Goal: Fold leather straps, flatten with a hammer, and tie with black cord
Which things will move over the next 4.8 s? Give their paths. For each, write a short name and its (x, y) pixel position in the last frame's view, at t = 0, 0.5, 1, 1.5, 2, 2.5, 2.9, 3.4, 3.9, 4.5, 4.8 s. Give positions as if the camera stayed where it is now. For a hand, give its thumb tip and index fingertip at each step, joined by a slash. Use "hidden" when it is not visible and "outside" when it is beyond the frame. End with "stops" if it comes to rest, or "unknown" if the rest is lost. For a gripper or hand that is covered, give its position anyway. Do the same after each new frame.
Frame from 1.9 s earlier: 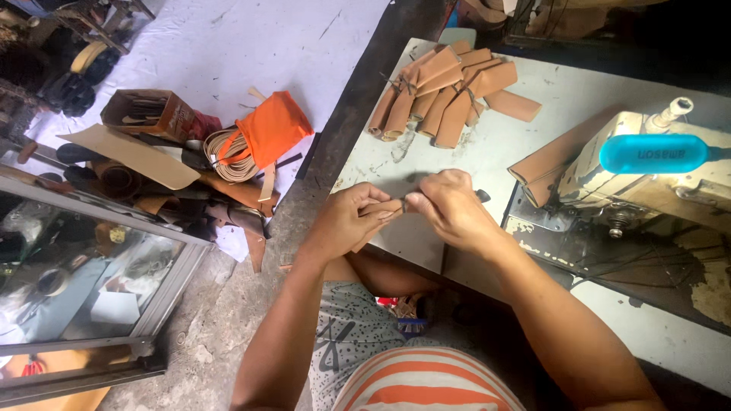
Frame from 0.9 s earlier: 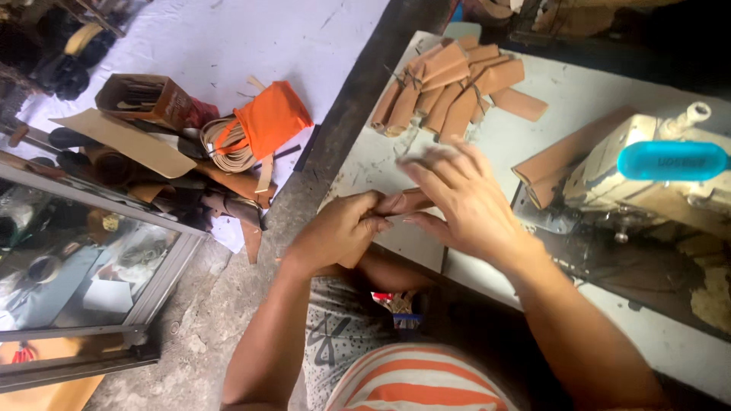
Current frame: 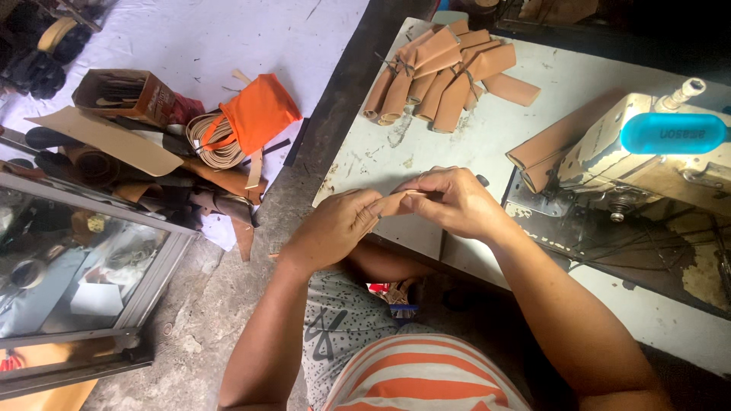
folded tan leather strap: (394, 203) (395, 202) (392, 200) (402, 167) (411, 82) (415, 99) stops
folded tan leather strap: (562, 131) (562, 131) (562, 131) (562, 131) (562, 131) (571, 125) (513, 120) (368, 163) (379, 205) (383, 195) (384, 190)
black-handled hammer: (548, 259) (548, 259) (548, 259) (548, 259) (507, 230) (499, 231) (516, 234) (523, 236) (534, 238) stops
left hand: (383, 199)/(373, 224) (385, 203)/(382, 213) (378, 206)/(376, 206) (402, 195)/(396, 171) (412, 83)/(405, 80) (537, 137)/(526, 114) (474, 150)/(467, 152) (336, 187)/(337, 196) (352, 197)/(352, 195) (384, 206)/(381, 189) (390, 201)/(387, 191)
right hand: (402, 203)/(393, 200) (404, 195)/(399, 201) (404, 218)/(404, 190) (419, 181)/(419, 189) (461, 236)/(470, 213) (496, 248)/(515, 228) (522, 247)/(536, 229) (535, 251)/(548, 226) (392, 257)/(392, 199) (389, 258)/(404, 197) (385, 251)/(399, 194)

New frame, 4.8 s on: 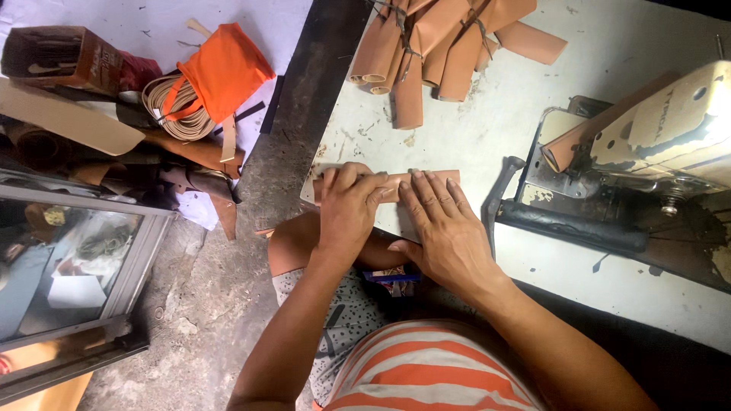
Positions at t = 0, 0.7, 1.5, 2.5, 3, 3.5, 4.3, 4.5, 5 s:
folded tan leather strap: (387, 187) (396, 191) (402, 193) (400, 196) (406, 196) (409, 196) (391, 192) stops
left hand: (390, 190)/(386, 178) (381, 183)/(378, 187) (396, 182)/(385, 188) (387, 194)/(376, 180) (385, 179)/(378, 187) (392, 183)/(386, 177) (369, 184)/(365, 181) (353, 180)/(335, 167) (333, 188)/(310, 170)

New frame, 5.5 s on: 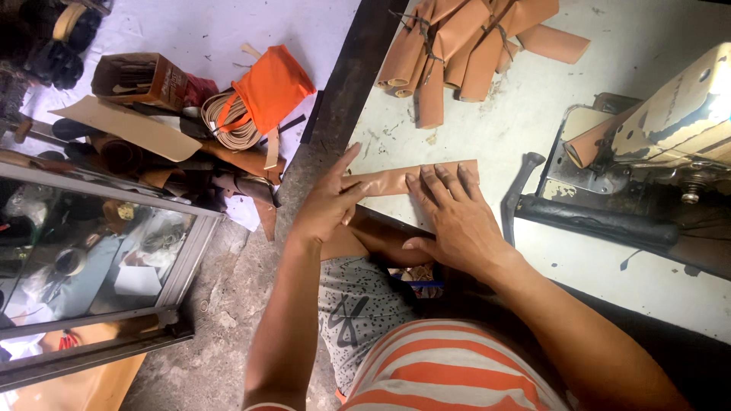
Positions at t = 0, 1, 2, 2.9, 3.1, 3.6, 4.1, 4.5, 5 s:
left hand: (364, 182)/(350, 143) (404, 185)/(401, 176) (413, 181)/(400, 178) (412, 176)/(409, 174) (409, 169)/(402, 174) (406, 187)/(401, 172) (412, 197)/(406, 177) (407, 185)/(407, 178) (410, 190)/(406, 181)
right hand: (404, 249)/(410, 178) (417, 243)/(425, 179) (410, 243)/(422, 179) (419, 229)/(431, 172) (432, 212)/(433, 170) (437, 205)/(433, 167) (430, 197)/(426, 174) (430, 194)/(423, 170) (428, 192)/(418, 177)

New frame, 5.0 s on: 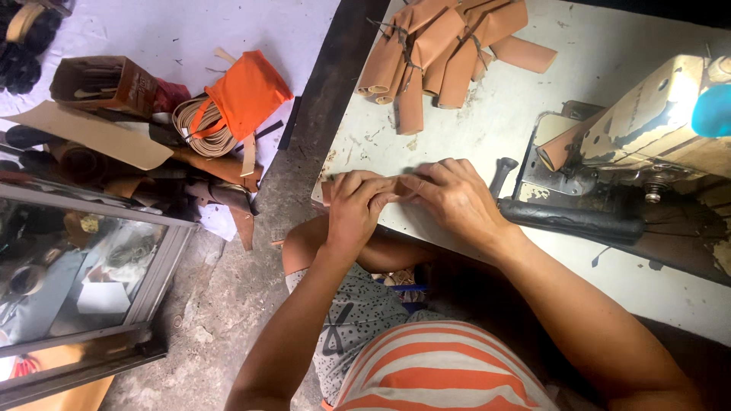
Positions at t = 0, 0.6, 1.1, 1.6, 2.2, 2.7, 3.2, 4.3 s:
left hand: (396, 194)/(391, 185) (389, 174)/(383, 183) (387, 180)/(380, 180) (398, 177)/(390, 183) (396, 182)/(390, 186) (390, 179)/(387, 177) (394, 182)/(388, 182) (387, 192)/(381, 190)
right hand: (413, 195)/(404, 181) (399, 237)/(403, 183) (373, 247)/(405, 186) (382, 246)/(405, 183) (385, 247)/(405, 181) stops

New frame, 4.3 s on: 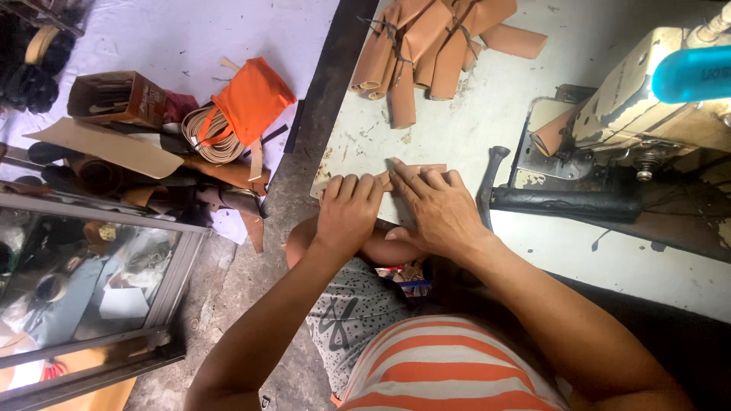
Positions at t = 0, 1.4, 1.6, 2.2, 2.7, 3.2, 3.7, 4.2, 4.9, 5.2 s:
folded tan leather strap: (384, 180) (382, 186) (381, 186) (381, 192) (379, 189) (361, 172) (367, 194) (370, 196) (387, 196) (388, 200)
left hand: (380, 185)/(374, 183) (368, 201)/(370, 187) (371, 204)/(373, 192) (378, 215)/(376, 194) (378, 218)/(375, 198) (372, 202)/(359, 182) (377, 202)/(370, 197) (347, 184)/(351, 190) (387, 202)/(384, 187) (379, 203)/(380, 198)
right hand: (385, 238)/(391, 169) (393, 251)/(386, 175) (397, 251)/(387, 177) (404, 244)/(384, 185) (384, 188)/(387, 169) (371, 176)/(376, 180) (391, 191)/(413, 114) (400, 216)/(389, 187) (399, 203)/(398, 198) (405, 216)/(397, 200)

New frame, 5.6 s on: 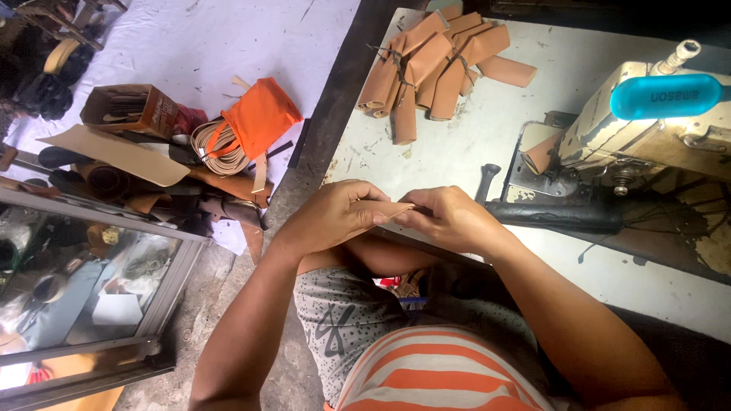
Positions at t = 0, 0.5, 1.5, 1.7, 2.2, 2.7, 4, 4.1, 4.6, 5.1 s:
folded tan leather strap: (394, 210) (396, 214) (390, 202) (383, 201) (388, 202) (376, 229) (422, 238) (413, 232) (388, 221) (381, 222)
left hand: (387, 218)/(389, 205) (388, 222)/(389, 205) (384, 215)/(386, 196) (383, 220)/(382, 196) (394, 229)/(382, 200) (367, 241)/(362, 226) (384, 218)/(413, 208) (415, 242)/(423, 214) (393, 231)/(387, 224) (377, 228)/(381, 222)
right hand: (406, 216)/(398, 219) (395, 221)/(391, 225) (407, 234)/(396, 196) (382, 257)/(384, 202) (410, 263)/(398, 203) (384, 302)/(386, 259) (420, 230)/(412, 240) (414, 230)/(412, 239) (413, 232)/(422, 161) (418, 229)/(412, 210)

